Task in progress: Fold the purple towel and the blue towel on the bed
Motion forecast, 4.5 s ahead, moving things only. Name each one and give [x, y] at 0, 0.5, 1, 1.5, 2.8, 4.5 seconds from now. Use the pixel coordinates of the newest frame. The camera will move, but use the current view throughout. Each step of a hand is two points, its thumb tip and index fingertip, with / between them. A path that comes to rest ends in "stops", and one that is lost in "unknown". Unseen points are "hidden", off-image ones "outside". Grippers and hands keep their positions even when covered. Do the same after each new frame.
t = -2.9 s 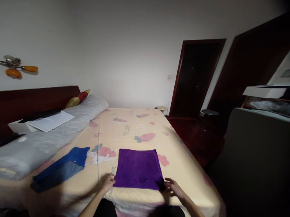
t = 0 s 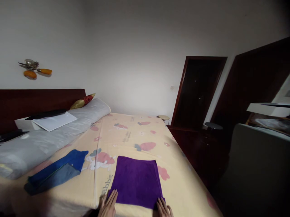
left hand: [108, 207]/[118, 193] [129, 207]/[132, 192] [127, 209]/[132, 196] [118, 202]/[120, 191] unknown
right hand: [158, 212]/[153, 201] [142, 211]/[142, 196] [142, 209]/[143, 197] [150, 208]/[150, 198] [163, 205]/[164, 205] [160, 201]/[159, 203]

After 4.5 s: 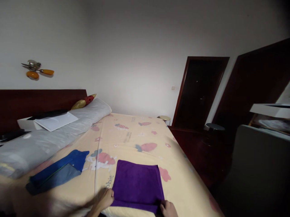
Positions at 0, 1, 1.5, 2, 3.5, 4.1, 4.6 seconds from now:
left hand: [110, 196]/[113, 197] [117, 207]/[122, 194] [108, 205]/[116, 192] [111, 194]/[114, 189] [132, 212]/[137, 195] [114, 209]/[125, 195] [118, 197]/[122, 190]
right hand: [162, 203]/[160, 205] [153, 215]/[148, 203] unknown

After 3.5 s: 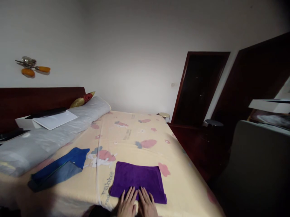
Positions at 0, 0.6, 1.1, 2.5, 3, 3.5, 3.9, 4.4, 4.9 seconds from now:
purple towel: [138, 181] [138, 181] [138, 183] [137, 185] [138, 185] [137, 189] stops
left hand: [132, 206]/[138, 190] [115, 203]/[126, 190] [119, 192]/[123, 185] [125, 200]/[129, 185] [112, 201]/[121, 186] [116, 189]/[119, 184] [131, 204]/[139, 188] [118, 206]/[127, 192] [127, 194]/[132, 183]
right hand: [141, 204]/[139, 190] [156, 204]/[152, 191] [156, 198]/[153, 193] [147, 201]/[144, 187] [159, 202]/[155, 191] [160, 199]/[157, 191] [142, 204]/[136, 190] [163, 206]/[158, 193] [151, 195]/[147, 183]

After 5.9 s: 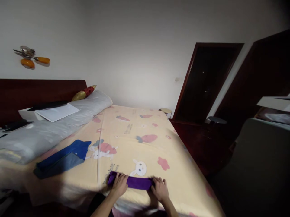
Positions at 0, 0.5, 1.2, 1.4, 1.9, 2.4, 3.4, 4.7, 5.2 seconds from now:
purple towel: [135, 183] [136, 183] [136, 183] [136, 183] [136, 183] [136, 184] [136, 181] [141, 166] [157, 169]
left hand: [125, 184]/[129, 179] [133, 191]/[137, 176] [133, 193]/[137, 176] [132, 191]/[135, 175] [121, 189]/[123, 173] [119, 189]/[121, 173] [116, 186]/[118, 172] [148, 166]/[144, 156] unknown
right hand: [154, 186]/[151, 180] [138, 193]/[136, 175] [139, 194]/[137, 176] [141, 194]/[139, 176] [151, 192]/[152, 178] [151, 192]/[152, 179] [155, 188]/[153, 179] [137, 162]/[139, 154] [154, 149]/[156, 145]

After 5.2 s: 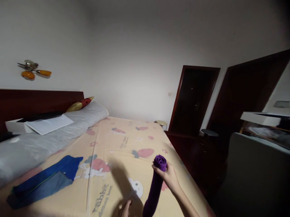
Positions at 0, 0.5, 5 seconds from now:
purple towel: [155, 188] [170, 174] [196, 196]
right hand: [151, 166]/[153, 161] [175, 150]/[177, 150] unknown

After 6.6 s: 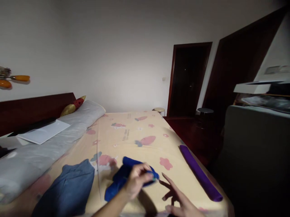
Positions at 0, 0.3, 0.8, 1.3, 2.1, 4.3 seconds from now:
blue towel with green trim: [144, 175] [177, 200] [191, 188] [188, 187] [169, 194] [158, 205]
small plain blue cloth: [116, 184] [124, 182] [125, 178] [70, 178] [68, 192] [68, 192]
left hand: [151, 174]/[149, 172] [161, 191]/[162, 179] [118, 176]/[119, 168] [84, 171]/[78, 166] [159, 177]/[155, 171] [83, 178]/[77, 184]
right hand: [168, 204]/[163, 176] [175, 191]/[174, 189] [191, 176]/[190, 176] [189, 178]/[189, 181] [181, 180]/[177, 171] [227, 176]/[223, 173]

